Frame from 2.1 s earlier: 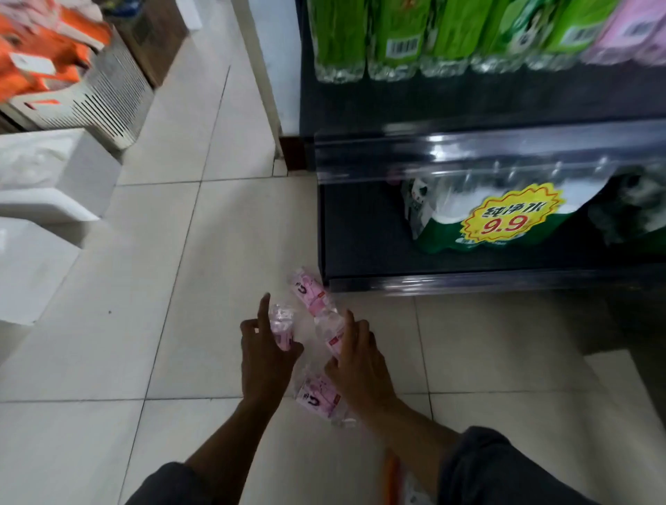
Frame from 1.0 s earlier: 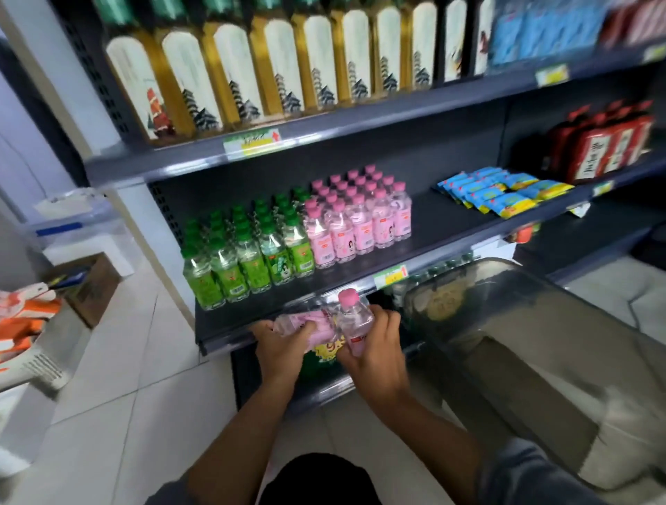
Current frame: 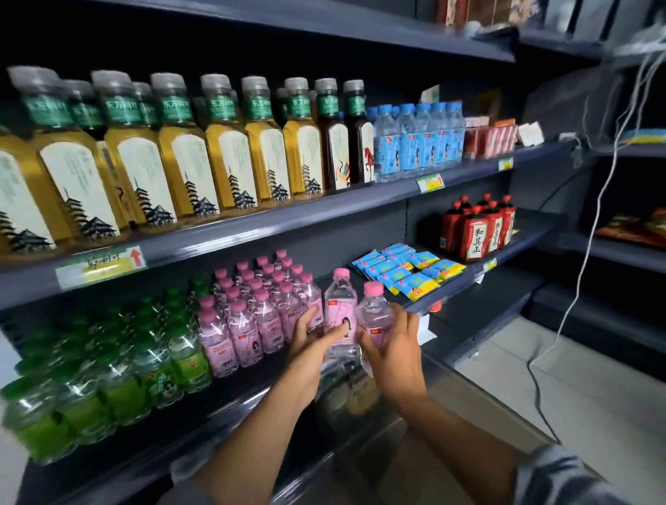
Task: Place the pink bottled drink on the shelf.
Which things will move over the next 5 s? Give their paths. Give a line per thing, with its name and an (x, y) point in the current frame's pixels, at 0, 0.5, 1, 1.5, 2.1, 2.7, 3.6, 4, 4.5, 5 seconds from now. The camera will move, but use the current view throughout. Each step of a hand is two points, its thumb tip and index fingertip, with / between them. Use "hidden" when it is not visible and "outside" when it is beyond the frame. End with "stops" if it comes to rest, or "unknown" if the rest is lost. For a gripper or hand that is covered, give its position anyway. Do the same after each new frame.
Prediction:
small pink drink bottle: (340, 314) (340, 295) (337, 270) (316, 269) (316, 280) hidden hidden hidden hidden hidden
small pink drink bottle: (375, 323) (374, 293) (364, 271) (337, 284) (337, 285) (320, 279) (312, 273) stops
left hand: (349, 333)/(327, 309) (354, 307)/(335, 276) (353, 272)/(330, 255) (330, 271)/(312, 258) (321, 274)/(313, 257) (308, 258)/(303, 253) (299, 254)/(297, 248) (301, 243)/(305, 230) (303, 284)/(303, 278) (261, 368)/(258, 354)
right hand: (360, 330)/(386, 303) (360, 307)/(379, 283) (351, 280)/(369, 263) (329, 294)/(340, 280) (329, 300)/(345, 284) (319, 296)/(326, 278) (314, 296)/(318, 282) (322, 296)/(326, 290) (340, 312)/(344, 307) (290, 370)/(299, 350)

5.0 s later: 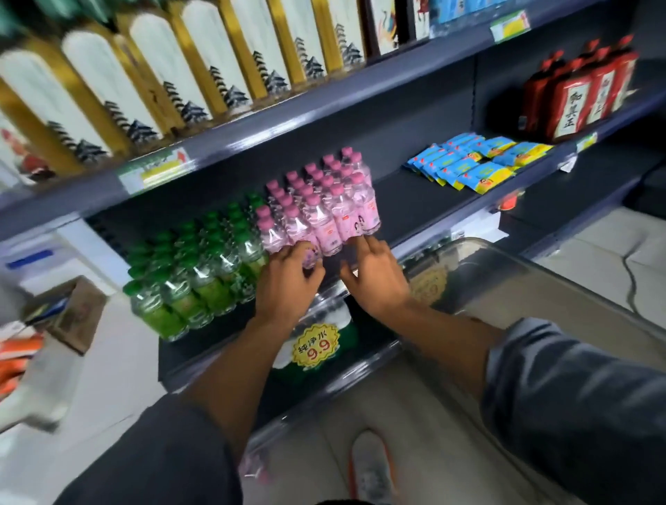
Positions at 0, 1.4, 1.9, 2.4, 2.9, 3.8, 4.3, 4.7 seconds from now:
small pink drink bottle: hidden (219, 469) (219, 469) (238, 468) (255, 477) (289, 466) (308, 436) (349, 378)
small pink drink bottle: hidden outside outside outside outside (252, 472) (262, 440) (306, 379)
left hand: (318, 262)/(313, 250) (214, 487)/(207, 477) outside/(235, 498) outside outside (282, 473)/(263, 468) (290, 434)/(281, 424) (330, 371)/(310, 351)
right hand: (346, 263)/(353, 245) (214, 488)/(221, 466) outside/(235, 478) (266, 491)/(265, 490) (283, 486)/(279, 463) (293, 484)/(302, 454) (306, 454)/(321, 426) (336, 392)/(363, 367)

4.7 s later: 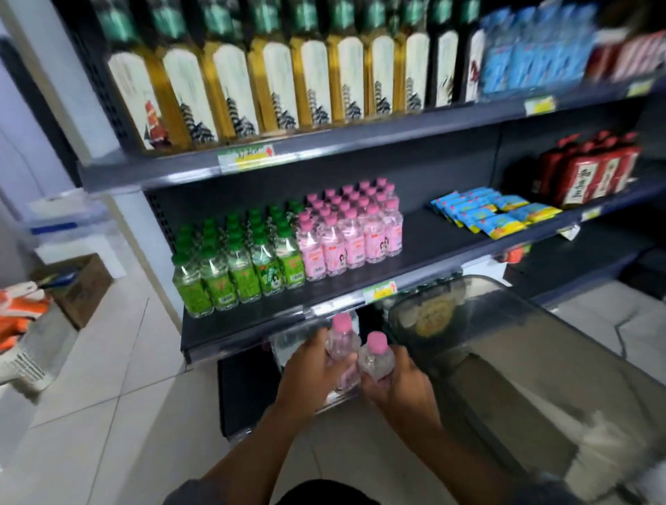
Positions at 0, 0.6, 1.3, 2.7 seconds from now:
small pink drink bottle: (376, 361) (446, 255) (450, 213) (416, 218)
small pink drink bottle: (342, 351) (416, 239) (434, 195) (405, 190)
left hand: (356, 355)/(337, 338) (425, 246)/(402, 224) (438, 206)/(429, 187) (399, 200)/(398, 189)
right hand: (359, 376)/(385, 359) (427, 270)/(454, 253) (438, 223)/(458, 213) (408, 228)/(420, 217)

